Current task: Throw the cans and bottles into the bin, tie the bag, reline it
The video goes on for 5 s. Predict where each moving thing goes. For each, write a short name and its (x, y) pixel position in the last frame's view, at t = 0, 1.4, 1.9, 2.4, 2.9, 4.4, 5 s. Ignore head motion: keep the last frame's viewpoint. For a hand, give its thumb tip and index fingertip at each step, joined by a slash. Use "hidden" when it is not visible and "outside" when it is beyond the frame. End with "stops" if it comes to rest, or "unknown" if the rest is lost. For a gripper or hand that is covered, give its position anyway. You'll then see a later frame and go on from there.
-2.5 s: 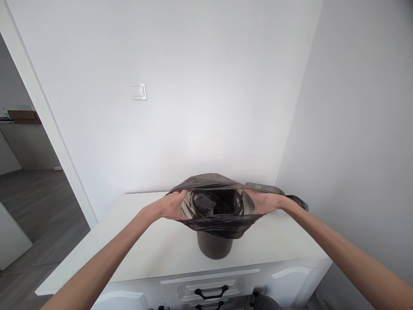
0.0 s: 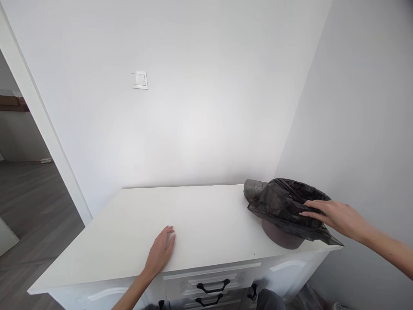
small brown bin: (285, 229) (297, 228) stops
black bin liner: (292, 208) (307, 203) stops
translucent black trash bag: (254, 189) (256, 189) (233, 197) (223, 201) (227, 212) (222, 214) (222, 216)
left hand: (174, 236)/(175, 232) (177, 240)/(179, 237) (178, 239)/(180, 237) (178, 240)/(179, 237) (178, 241)/(179, 238) (201, 224)/(201, 224) (206, 225)/(207, 229)
right hand: (304, 214)/(302, 207) (256, 197)/(254, 187) (223, 202)/(221, 193) (243, 202)/(242, 198) (248, 221)/(242, 220) (238, 233)/(238, 233) (230, 244)/(231, 249)

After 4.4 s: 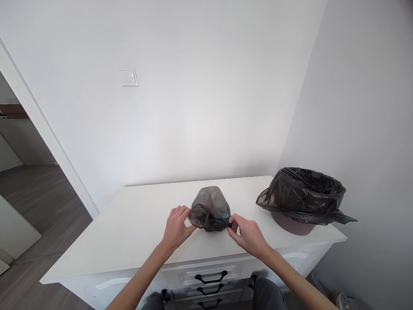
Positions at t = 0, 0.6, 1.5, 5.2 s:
translucent black trash bag: (211, 210) (212, 212) (205, 226) (189, 233)
left hand: (193, 220)/(193, 220) (198, 221)/(199, 225) (165, 224)/(168, 223) (137, 193)/(121, 194)
right hand: (231, 228)/(230, 227) (222, 238)/(224, 244) (248, 280)/(230, 272) (229, 220)/(229, 227)

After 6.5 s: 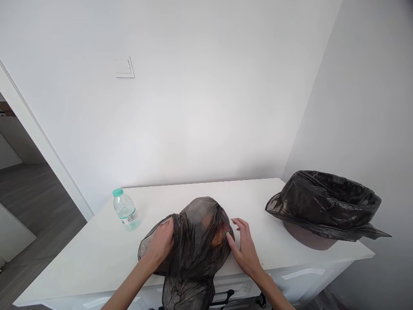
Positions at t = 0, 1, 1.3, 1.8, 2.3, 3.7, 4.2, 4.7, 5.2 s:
translucent black trash bag: (194, 245) (188, 262) (192, 259) (193, 257) (194, 259) (209, 251) (206, 256) (202, 255) (200, 263)
clear bottle with teal cap: hidden (71, 257) (103, 233) (107, 230) stops
orange drink can: hidden hidden hidden hidden hidden hidden hidden (94, 271) (147, 227)
left hand: (169, 235)/(178, 227) (64, 236)/(55, 241) (100, 213)/(93, 219) (109, 208)/(95, 210) (100, 237)/(77, 231) (211, 241)/(217, 240) unknown
right hand: (231, 234)/(232, 220) (227, 234)/(224, 224) (230, 231)/(231, 219) (234, 227)/(235, 219) (237, 227)/(236, 220) (237, 223)/(228, 224) (240, 225)/(233, 230) (245, 226)/(239, 232) (243, 226)/(238, 233)

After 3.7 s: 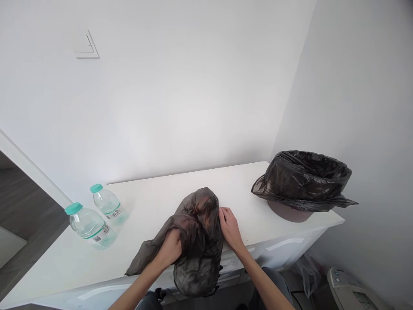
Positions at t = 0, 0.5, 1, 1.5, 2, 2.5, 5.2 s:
translucent black trash bag: (192, 239) (191, 243) (187, 243) (186, 250) (185, 248) (186, 248) (208, 251)
orange drink can: hidden hidden (57, 278) (128, 224) (124, 223) (117, 221) (117, 221)
right hand: (220, 209)/(213, 210) (223, 211)/(218, 215) (228, 211)/(224, 217) (226, 211)/(222, 218) (226, 211)/(222, 218) (225, 211)/(222, 220) (237, 206)/(241, 214)

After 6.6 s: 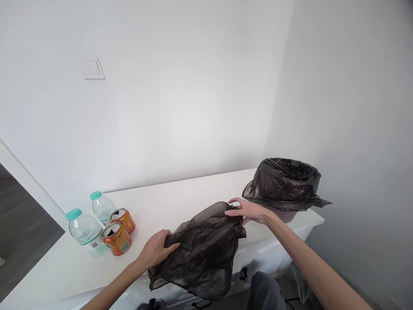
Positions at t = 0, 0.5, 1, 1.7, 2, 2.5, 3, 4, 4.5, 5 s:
translucent black trash bag: (200, 250) (193, 224) (197, 241) (201, 246) (200, 243) (200, 246) (196, 237) (191, 237) (191, 232) (176, 241)
left hand: (179, 242)/(173, 242) (166, 192)/(166, 193) (186, 236)/(173, 249) (167, 241)/(172, 225) (189, 252)/(192, 232) (155, 284)/(178, 259) (151, 232)/(157, 226) (207, 239)/(210, 221) (171, 224)/(176, 215) (194, 274)/(202, 267)
right hand: (228, 214)/(227, 206) (225, 213)/(228, 208) (230, 223)/(231, 222) (244, 219)/(243, 217) (236, 223)/(234, 209) (235, 268)/(225, 230) (234, 227)/(232, 228) (212, 234)/(208, 220) (227, 233)/(227, 222) (179, 228)/(180, 226)

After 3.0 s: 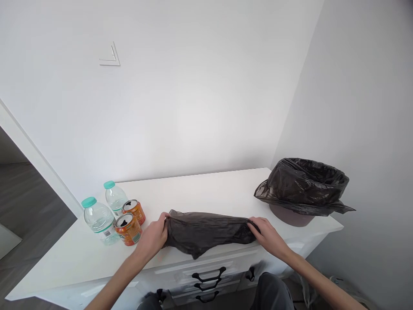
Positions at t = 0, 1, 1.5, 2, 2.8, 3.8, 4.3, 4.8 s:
translucent black trash bag: (208, 232) (203, 232) (201, 226) (190, 235) (191, 233) (190, 232) (190, 234) (196, 221)
left hand: (163, 224)/(168, 218) (219, 235)/(222, 217) (181, 217)/(186, 208) (206, 269)/(215, 263) (193, 254)/(200, 250) (191, 247)/(195, 229) (175, 253)/(176, 230) (163, 242)/(162, 228)
right hand: (248, 225)/(245, 226) (226, 230)/(220, 216) (239, 231)/(238, 219) (196, 222)/(196, 220) (221, 267)/(202, 239) (195, 237)/(189, 224) (199, 241)/(194, 224) (185, 249)/(188, 230)

